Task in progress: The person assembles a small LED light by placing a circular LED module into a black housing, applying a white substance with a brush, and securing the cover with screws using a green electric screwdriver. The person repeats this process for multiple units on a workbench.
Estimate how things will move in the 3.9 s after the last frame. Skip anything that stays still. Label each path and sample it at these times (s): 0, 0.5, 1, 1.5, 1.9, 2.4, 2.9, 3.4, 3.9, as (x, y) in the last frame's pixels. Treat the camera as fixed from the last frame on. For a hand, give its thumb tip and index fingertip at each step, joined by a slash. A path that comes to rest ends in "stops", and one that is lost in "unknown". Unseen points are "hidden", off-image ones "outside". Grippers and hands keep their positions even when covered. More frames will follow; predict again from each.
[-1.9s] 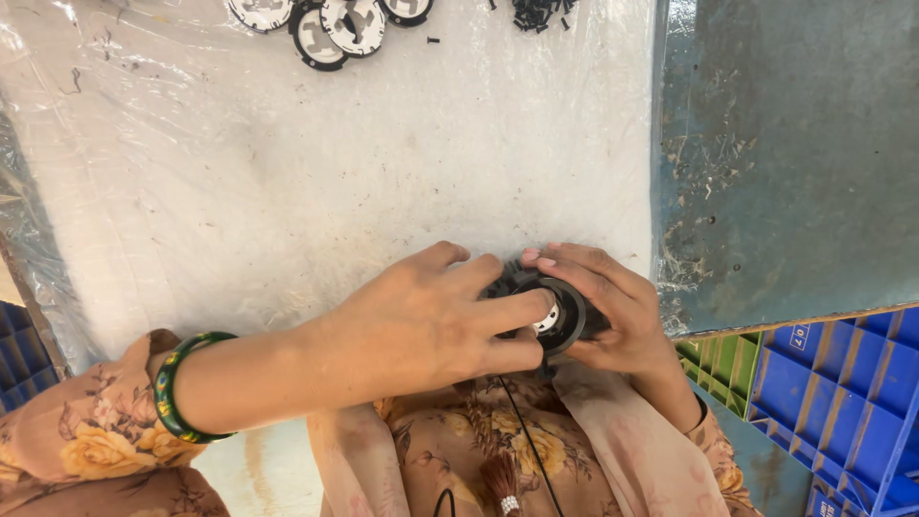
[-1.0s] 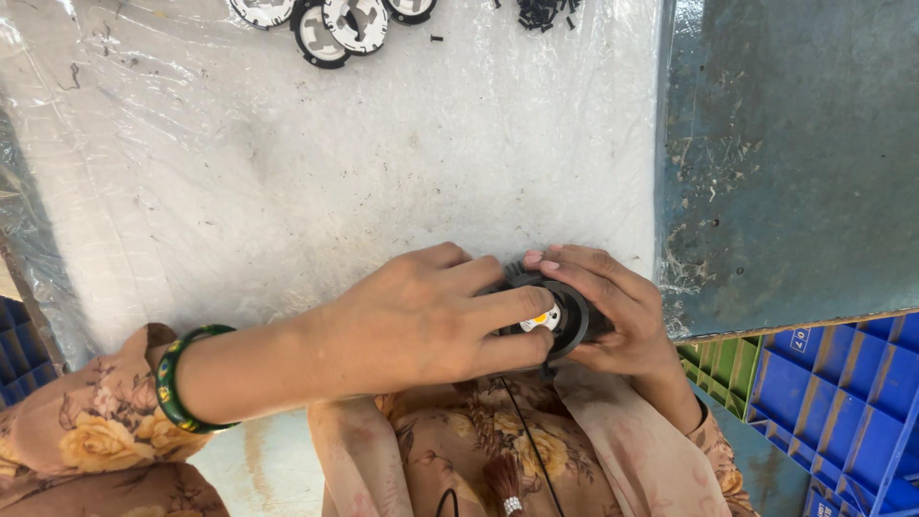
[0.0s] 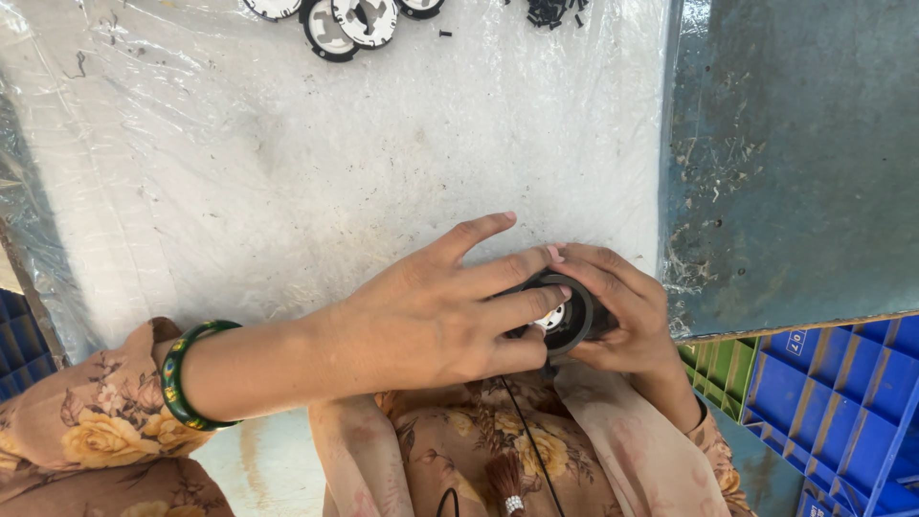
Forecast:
black cylindrical LED housing: (560, 310) (567, 298) (566, 311) (579, 319) (569, 313) (575, 311) (576, 312) (582, 316) (586, 313)
left hand: (516, 347)/(517, 336) (504, 317)/(545, 318) (535, 357)/(532, 319) (532, 352)/(525, 333) (519, 339)/(522, 323) (531, 332)/(529, 307) (522, 333)/(546, 305) (537, 327)/(541, 315) (537, 327)/(532, 319)
right hand: (541, 327)/(558, 258) (553, 342)/(594, 221) (543, 340)/(591, 236) (547, 342)/(586, 249) (542, 345)/(580, 253) (549, 344)/(588, 238) (551, 344)/(591, 237) (556, 340)/(593, 245) (568, 334)/(592, 247)

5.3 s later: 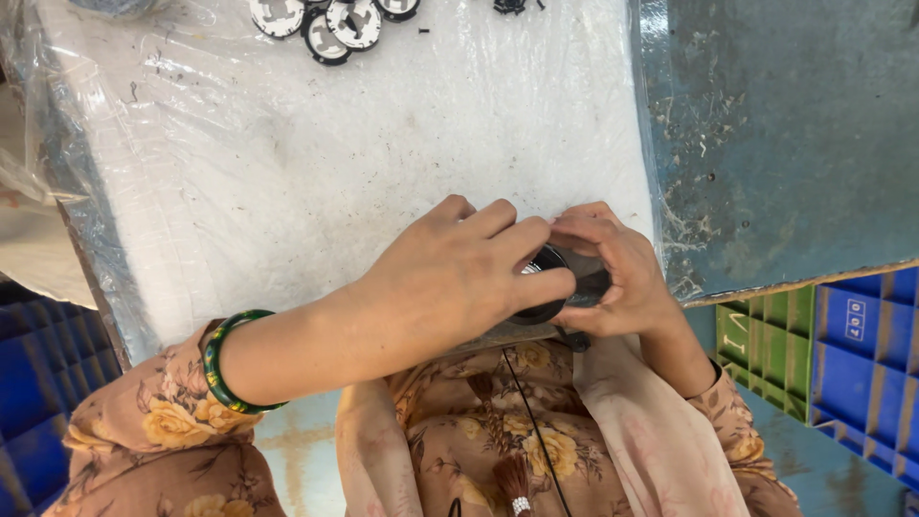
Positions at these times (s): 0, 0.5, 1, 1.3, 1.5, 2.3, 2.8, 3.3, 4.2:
black cylindrical LED housing: (553, 281) (550, 279) (555, 275) (555, 272) (558, 274) (535, 271) (536, 268) stops
round black and white LED holder: (528, 273) (529, 284) (533, 283) (530, 282) (522, 260) (487, 162) (493, 152) (492, 151) (480, 173)
left hand: (509, 294)/(542, 283) (512, 299)/(532, 271) (518, 308)/(532, 268) (497, 298)/(523, 267) (503, 294)/(532, 271) (482, 148)/(482, 140) (490, 138)/(489, 129) (489, 137)/(489, 127) (485, 165)/(480, 143)
right hand: (546, 315)/(554, 222) (533, 306)/(551, 227) (539, 308)/(571, 232) (542, 307)/(569, 225) (541, 308)/(567, 224) (589, 281)/(559, 261) (603, 269)/(553, 255) (591, 270)/(545, 256) (566, 299)/(578, 278)

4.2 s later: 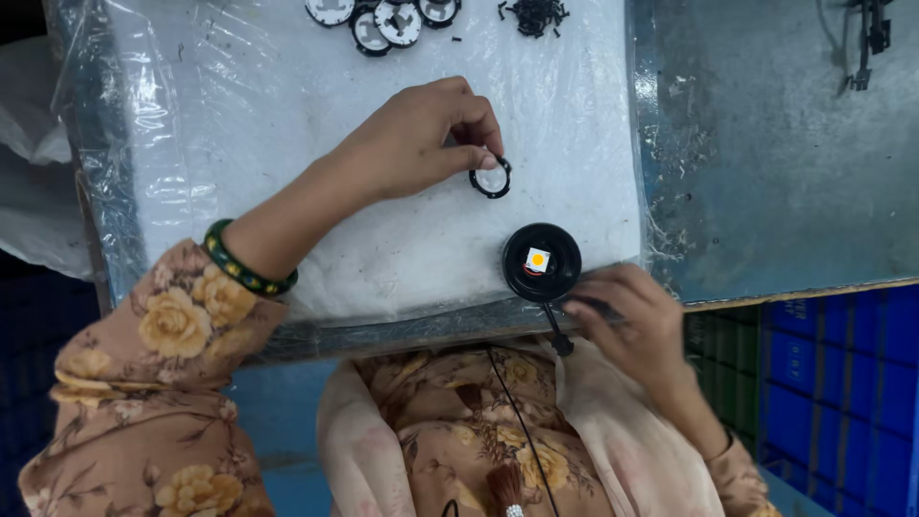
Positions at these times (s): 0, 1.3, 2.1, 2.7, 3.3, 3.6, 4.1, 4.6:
black cylindrical LED housing: (541, 261) (522, 290) (531, 318) (527, 333) (534, 338) (532, 338) (544, 330) (547, 333)
left hand: (497, 166)/(493, 146) (512, 326)/(535, 285) (516, 340)/(547, 305) (512, 357)/(550, 331) stops
right hand: (564, 295)/(577, 274) (518, 360)/(522, 361) (514, 350)/(510, 344) (492, 349)/(501, 324) (494, 354)/(504, 329) (508, 359)/(517, 337) (565, 396)/(594, 352) (552, 379)/(571, 336)

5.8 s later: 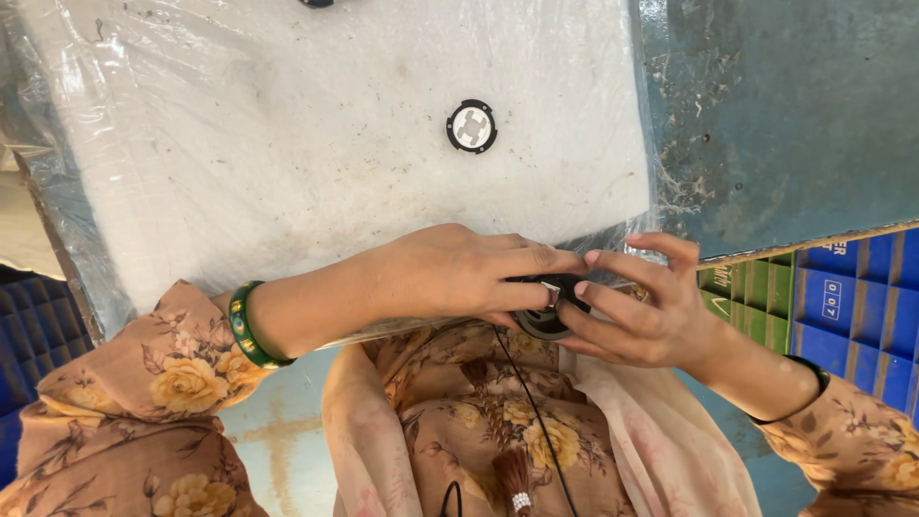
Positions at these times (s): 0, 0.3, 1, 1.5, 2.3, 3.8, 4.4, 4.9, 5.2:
black cylindrical LED housing: (550, 302) (546, 299) (556, 294) (556, 292) (555, 247) (564, 252) stops
round black and white LED holder: (471, 126) (471, 126) (471, 126) (471, 126) (465, 119) (561, 248) stops
left hand: (507, 329)/(552, 301) (510, 330)/(551, 299) (516, 328)/(543, 290) (512, 327)/(552, 295) (468, 153)/(472, 92) (540, 292)/(539, 257) (510, 282)/(537, 268) (505, 273)/(532, 272) (510, 274)/(540, 259)
right hand: (557, 334)/(567, 312) (553, 333)/(565, 307) (535, 318)/(572, 256) (534, 313)/(573, 254) (526, 280)/(592, 214) (527, 277)/(592, 216) (529, 276)/(591, 216) (528, 277)/(591, 217) (531, 280)/(593, 239)

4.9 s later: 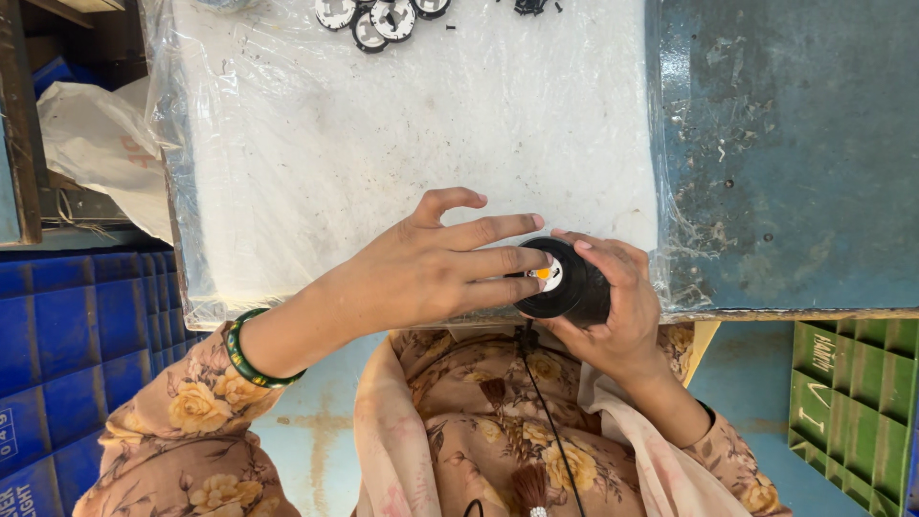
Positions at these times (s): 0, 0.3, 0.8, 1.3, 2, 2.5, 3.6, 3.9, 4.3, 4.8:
left hand: (494, 292)/(519, 294) (497, 293)/(526, 283) (494, 291)/(526, 280) (501, 293)/(528, 285) (499, 292)/(543, 287) (503, 302)/(539, 291) (501, 309)/(530, 287) (508, 308)/(511, 275) (512, 293)/(515, 281) (524, 299)/(524, 289)
right hand: (525, 303)/(581, 250) (527, 305)/(578, 270) (532, 302)/(565, 258) (534, 305)/(568, 261) (538, 307)/(574, 268) (533, 307)/(566, 272) (529, 313)/(588, 274) (529, 314)/(586, 275) (523, 310)/(582, 272) (525, 307)/(578, 271)

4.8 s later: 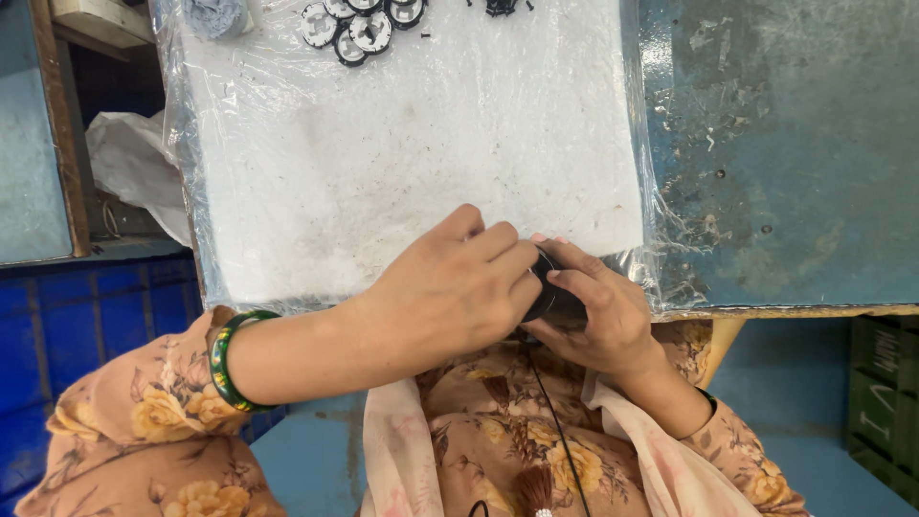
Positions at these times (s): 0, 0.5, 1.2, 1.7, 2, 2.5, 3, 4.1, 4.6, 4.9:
black cylindrical LED housing: (549, 290) (538, 288) (544, 291) (599, 258) (592, 269) (562, 286) (557, 283) (560, 282) (552, 277) (552, 278)
round black and white LED holder: (516, 277) (516, 277) (521, 277) hidden hidden hidden hidden (538, 264) (534, 266) (532, 273)
left hand: (502, 299)/(502, 289) (493, 307)/(487, 285) (496, 310)/(498, 298) (562, 256)/(552, 244) (551, 271)/(545, 258) (524, 283)/(544, 251) (512, 285)/(536, 256) (510, 293)/(518, 275) (504, 287)/(517, 268) (509, 280)/(513, 267)
right hand: (513, 307)/(559, 270) (513, 305)/(560, 272) (518, 306)/(561, 273) (556, 291)/(560, 252) (557, 275)/(592, 225) (534, 298)/(573, 254) (529, 295)/(564, 255) (527, 296)/(570, 255) (529, 295)/(559, 259) (534, 296)/(546, 259)

